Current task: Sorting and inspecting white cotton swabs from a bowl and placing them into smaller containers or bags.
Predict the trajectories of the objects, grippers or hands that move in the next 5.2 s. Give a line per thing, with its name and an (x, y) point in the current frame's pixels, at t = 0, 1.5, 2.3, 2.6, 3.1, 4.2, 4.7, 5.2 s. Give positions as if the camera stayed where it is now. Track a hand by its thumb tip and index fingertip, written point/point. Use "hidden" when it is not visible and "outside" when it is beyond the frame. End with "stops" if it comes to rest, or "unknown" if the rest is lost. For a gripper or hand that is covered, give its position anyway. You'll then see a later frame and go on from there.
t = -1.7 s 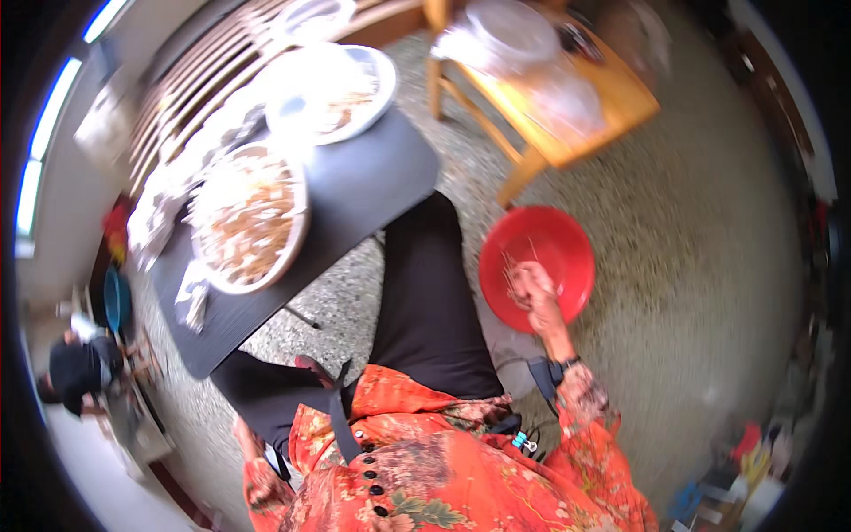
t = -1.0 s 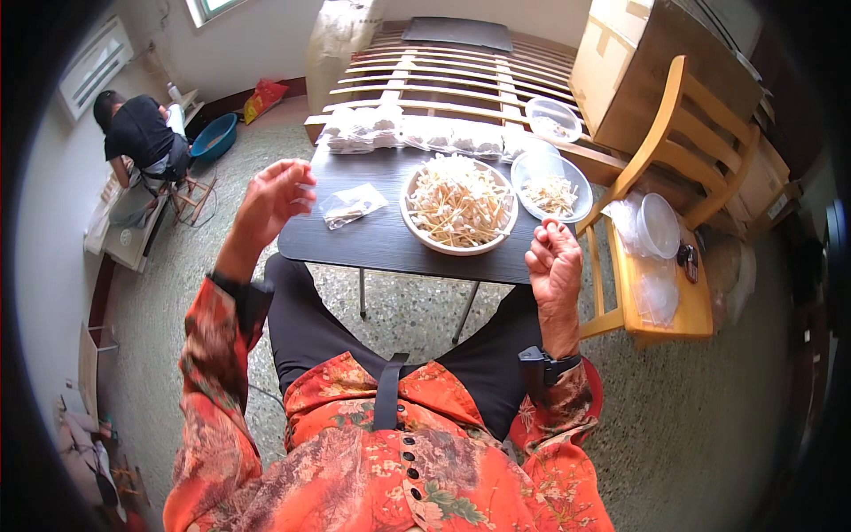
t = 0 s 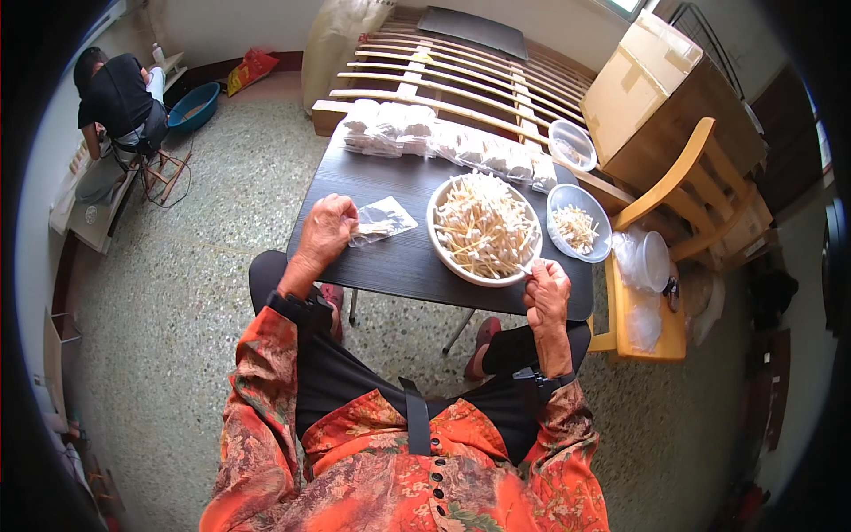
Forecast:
white-tipped wooden cotton swab: (528, 271) hidden hidden hidden hidden hidden hidden (450, 326)
left hand: (351, 222)/(349, 218) (533, 332)/(557, 319) (521, 217)/(531, 225) (563, 407)/(584, 371) (526, 506)/(515, 512) (347, 230)/(374, 255) (444, 306)/(438, 340) (439, 301)/(431, 323)
right hand: (536, 259)/(536, 265) (628, 253)/(605, 268) (703, 201)/(706, 208) (631, 231)/(629, 238) (594, 199)/(587, 203) (475, 323)/(474, 331) (474, 330)/(472, 343) (446, 337)/(436, 333)

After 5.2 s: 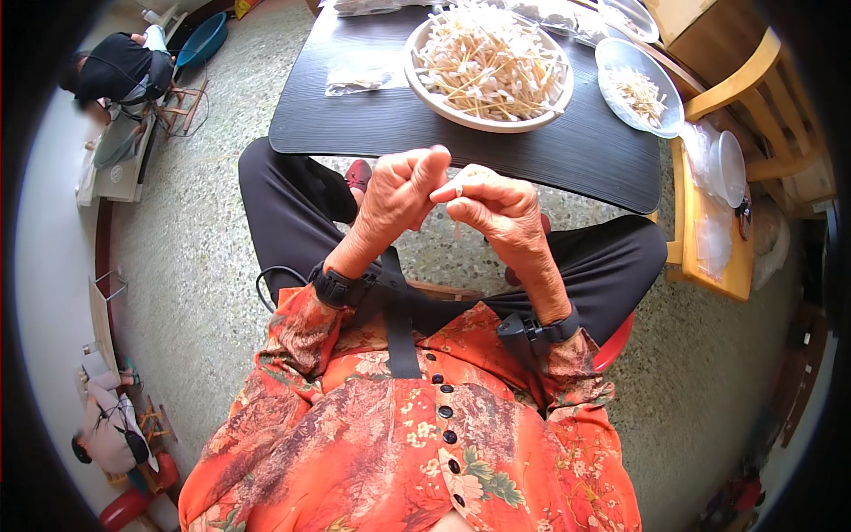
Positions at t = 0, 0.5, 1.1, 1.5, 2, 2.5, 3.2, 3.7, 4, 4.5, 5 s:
white-tipped wooden cotton swab: (459, 194) (464, 228) (458, 232) (466, 240) (391, 271) hidden hidden hidden hidden hidden hidden
left hand: (445, 161)/(439, 193) (411, 155)/(400, 194) (409, 157)/(398, 195) (392, 147)/(383, 198) (307, 94)/(332, 149) (429, 116)/(396, 148) (358, 96)/(375, 156) (463, 210)/(449, 221) (488, 260)/(479, 250) (530, 358)/(564, 339) (529, 342)/(545, 319)
right hand: (452, 208)/(440, 203) (479, 193)/(465, 198) (476, 194)/(459, 200) (471, 208)/(457, 225) (363, 307)/(354, 260) (357, 284)/(360, 275) (357, 308)/(363, 260) (476, 172)/(460, 171) (468, 187)/(457, 188) (467, 180)/(462, 172) (434, 198)/(420, 206)

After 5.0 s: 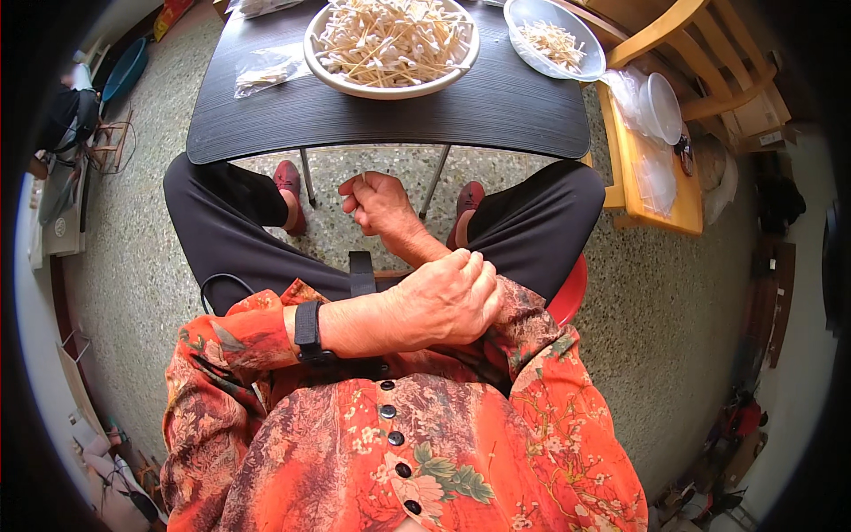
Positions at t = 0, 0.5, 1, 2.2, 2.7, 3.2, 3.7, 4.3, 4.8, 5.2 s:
left hand: (475, 309)/(487, 282) (468, 308)/(475, 290) (417, 274)/(464, 212) (374, 218)/(377, 209) (472, 315)/(506, 288) (470, 313)/(495, 284) (457, 317)/(486, 291) (450, 326)/(496, 283) (309, 142)/(322, 175) (363, 171)/(360, 198)
right hand: (354, 182)/(343, 193) (350, 209)/(340, 204) (354, 195)/(342, 194) (409, 158)/(394, 158) (396, 160)/(384, 157) (395, 158)/(385, 149) (420, 160)/(414, 152) (364, 188)/(355, 193) (419, 172)/(406, 186) (381, 189)/(373, 184)

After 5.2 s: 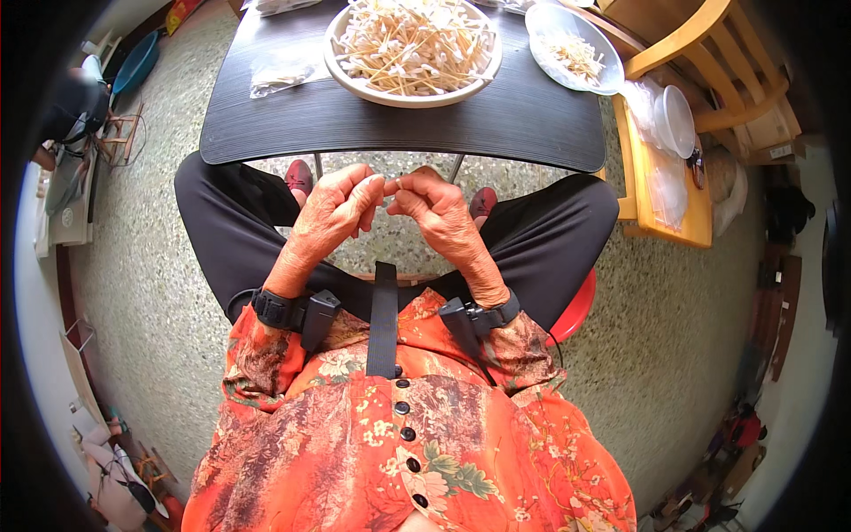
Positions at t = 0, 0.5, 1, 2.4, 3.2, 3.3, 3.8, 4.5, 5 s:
white-tipped wooden cotton swab: (394, 188) (437, 219) (418, 213) (457, 87) (446, 115) (444, 115) (423, 123) (448, 117) (436, 128)
left hand: (379, 177)/(375, 205) (372, 167)/(368, 199) (366, 167)/(363, 195) (413, 104)/(408, 90) (415, 134)/(415, 106) (414, 136)/(411, 109) (380, 98)/(385, 160) (431, 129)/(426, 151) (416, 135)/(399, 166)
right hand: (397, 195)/(388, 190) (445, 181)/(432, 172) (433, 177)/(420, 173) (480, 80)/(476, 74) (462, 108)/(461, 116) (461, 110)/(459, 118) (428, 119)/(440, 123) (492, 97)/(469, 106) (460, 108)/(451, 123)

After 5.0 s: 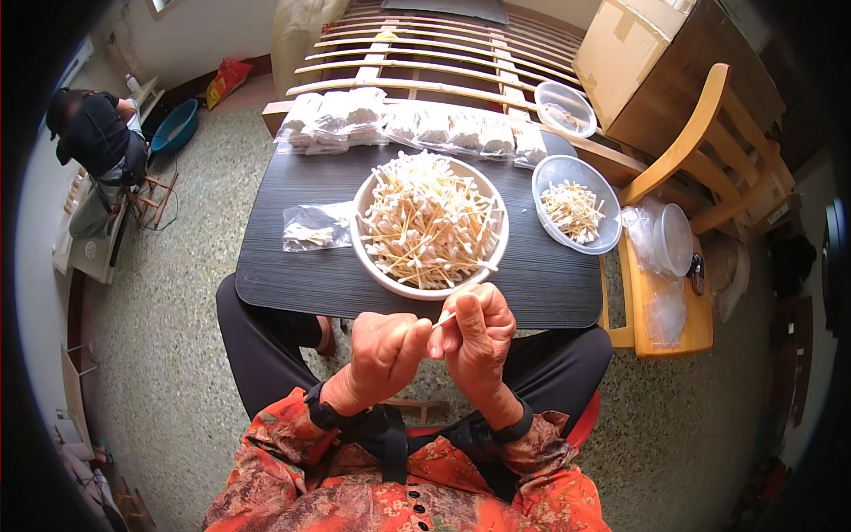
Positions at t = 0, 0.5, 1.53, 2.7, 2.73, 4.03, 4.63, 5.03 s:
white-tipped wooden cotton swab: (448, 319) (432, 294) (424, 302) (404, 309) (388, 294) (356, 273) (355, 276) (348, 281)
white-tipped wooden cotton swab: hidden hidden hidden hidden hidden (488, 212) (416, 255) (392, 267)
left hand: (431, 330)/(416, 349) (410, 287)/(405, 348) (400, 297)/(393, 309) (415, 319)/(416, 309) (392, 304)/(401, 302) (377, 265)/(375, 268) (384, 276)/(386, 264) (374, 274)/(382, 263)
right hand: (469, 302)/(461, 311) (449, 293)/(442, 299) (441, 304)/(440, 311) (435, 313)/(419, 325) (431, 318)/(417, 332) (495, 213)/(499, 207) (447, 242)/(443, 243) (419, 261)/(411, 255)

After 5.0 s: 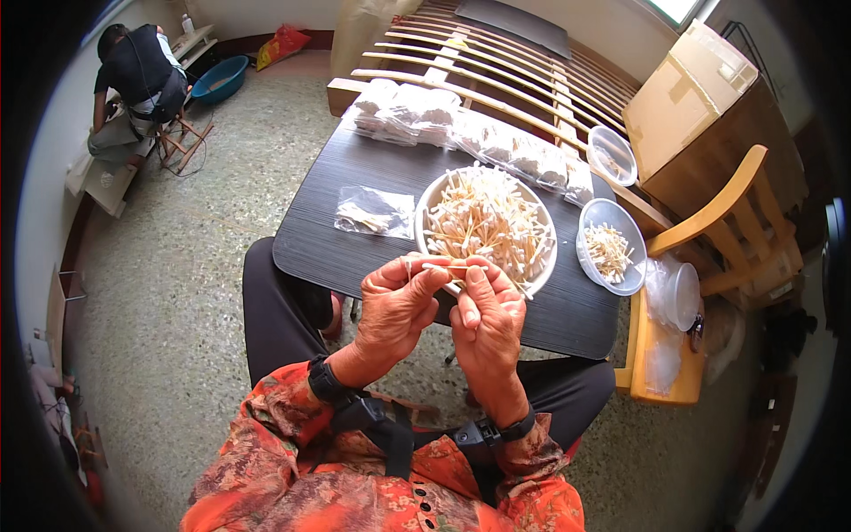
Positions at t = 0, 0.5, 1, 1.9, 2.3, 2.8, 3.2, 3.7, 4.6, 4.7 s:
white-tipped wooden cotton swab: (407, 271) (407, 269) (407, 264) (407, 254) (406, 243) (438, 247) (452, 250) (425, 240) (431, 261) (436, 259)
white-tipped wooden cotton swab: (453, 267) (441, 271) (435, 281) hidden hidden hidden hidden hidden hidden hidden
white-tipped wooden cotton swab: hidden hidden hidden (467, 247) (457, 253) (476, 247) (494, 269) (474, 249) (485, 266) (481, 273)
left hand: (436, 271)/(444, 262) (420, 262)/(429, 282) (418, 260)/(438, 274) (403, 244)/(422, 266) (408, 243)/(424, 259) (472, 248)/(470, 241) (485, 258)/(485, 256) (442, 232)/(435, 261) (460, 258)/(468, 261) (457, 255)/(469, 260)
right hand: (481, 267)/(472, 261) (445, 285)/(455, 276) (439, 303)/(455, 291) (472, 273)/(469, 264) (475, 260)/(479, 251) (482, 256)/(492, 246) (498, 264)/(505, 256) (481, 271)/(491, 242) (493, 268)/(485, 266) (484, 273)/(486, 269)

